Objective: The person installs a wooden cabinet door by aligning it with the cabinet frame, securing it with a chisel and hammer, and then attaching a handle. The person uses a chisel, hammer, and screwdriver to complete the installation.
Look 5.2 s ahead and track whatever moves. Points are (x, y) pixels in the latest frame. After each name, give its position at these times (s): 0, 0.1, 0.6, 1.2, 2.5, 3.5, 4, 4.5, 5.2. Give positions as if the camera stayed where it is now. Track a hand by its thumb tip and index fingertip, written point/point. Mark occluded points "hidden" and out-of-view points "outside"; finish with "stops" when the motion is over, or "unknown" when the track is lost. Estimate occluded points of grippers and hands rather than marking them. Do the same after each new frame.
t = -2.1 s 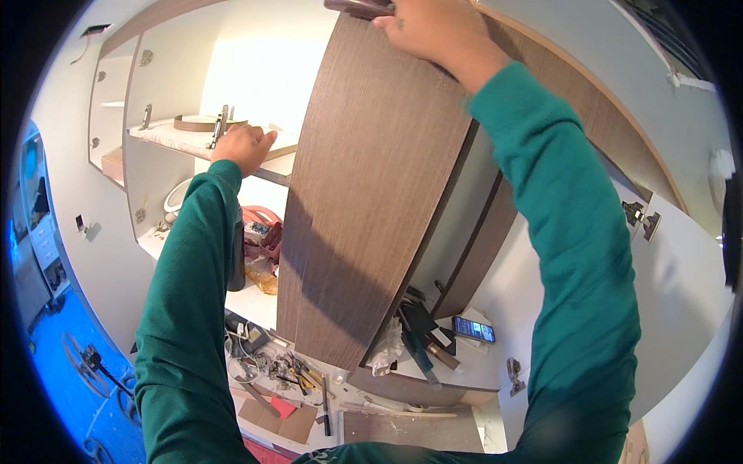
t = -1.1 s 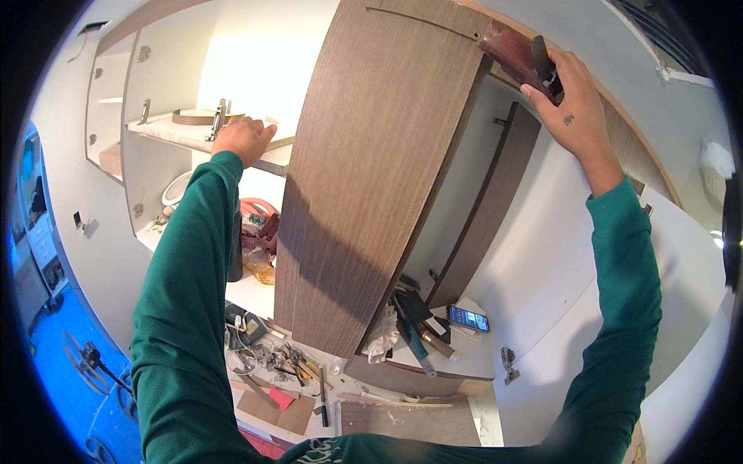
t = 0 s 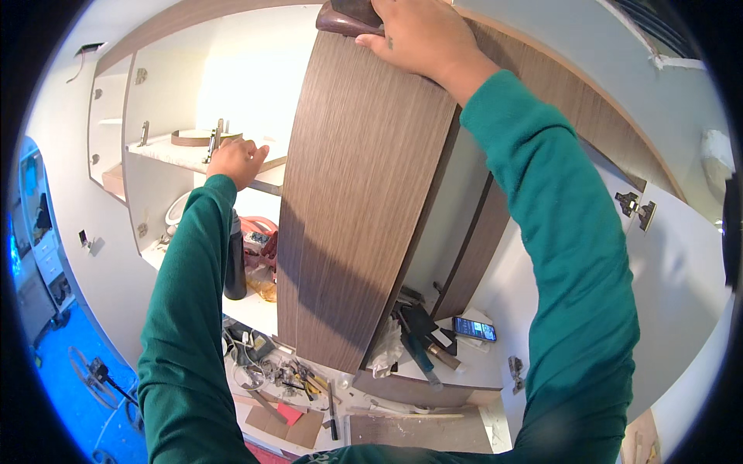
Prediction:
dark reddish-brown wooden hand plane: (353, 17) (356, 18) (409, 30) (507, 47) (330, 19) (429, 22) (388, 27) (492, 45) hidden
right hand: (370, 36)/(388, 9) (375, 36)/(393, 8) (423, 51)/(440, 17) (505, 72)/(523, 43) (353, 29)/(370, 3) (430, 40)/(443, 7) (394, 32)/(409, 3) (488, 65)/(501, 32) (350, 27)/outside

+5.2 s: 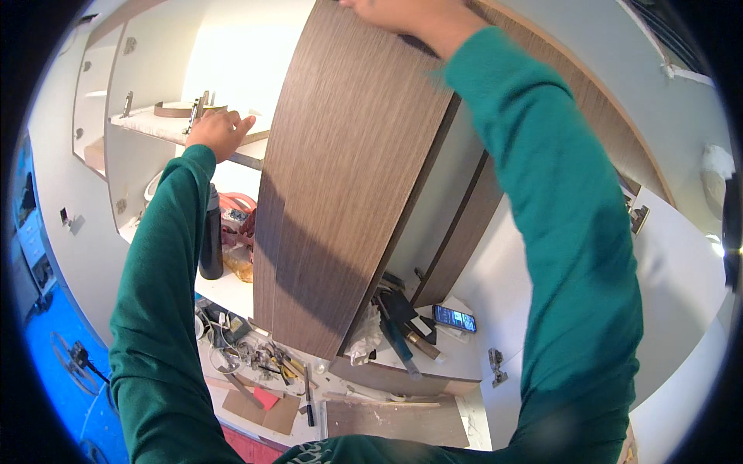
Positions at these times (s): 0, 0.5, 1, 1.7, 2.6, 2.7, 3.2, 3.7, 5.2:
dark reddish-brown wooden hand plane: hidden hidden (523, 37) hidden (452, 10) (491, 24) outside hidden (411, 3)
right hand: outside (411, 15)/outside (517, 56)/(535, 29) outside (458, 31)/outside (487, 41)/(504, 12) outside outside (410, 8)/outside

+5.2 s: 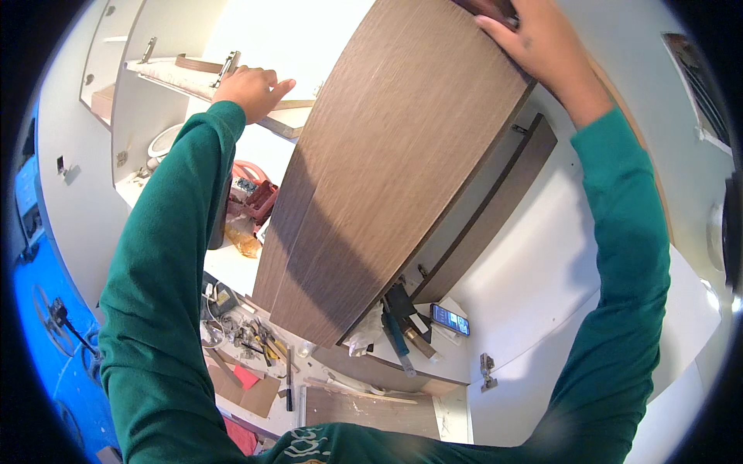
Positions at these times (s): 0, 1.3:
right hand: (491, 14)/outside outside

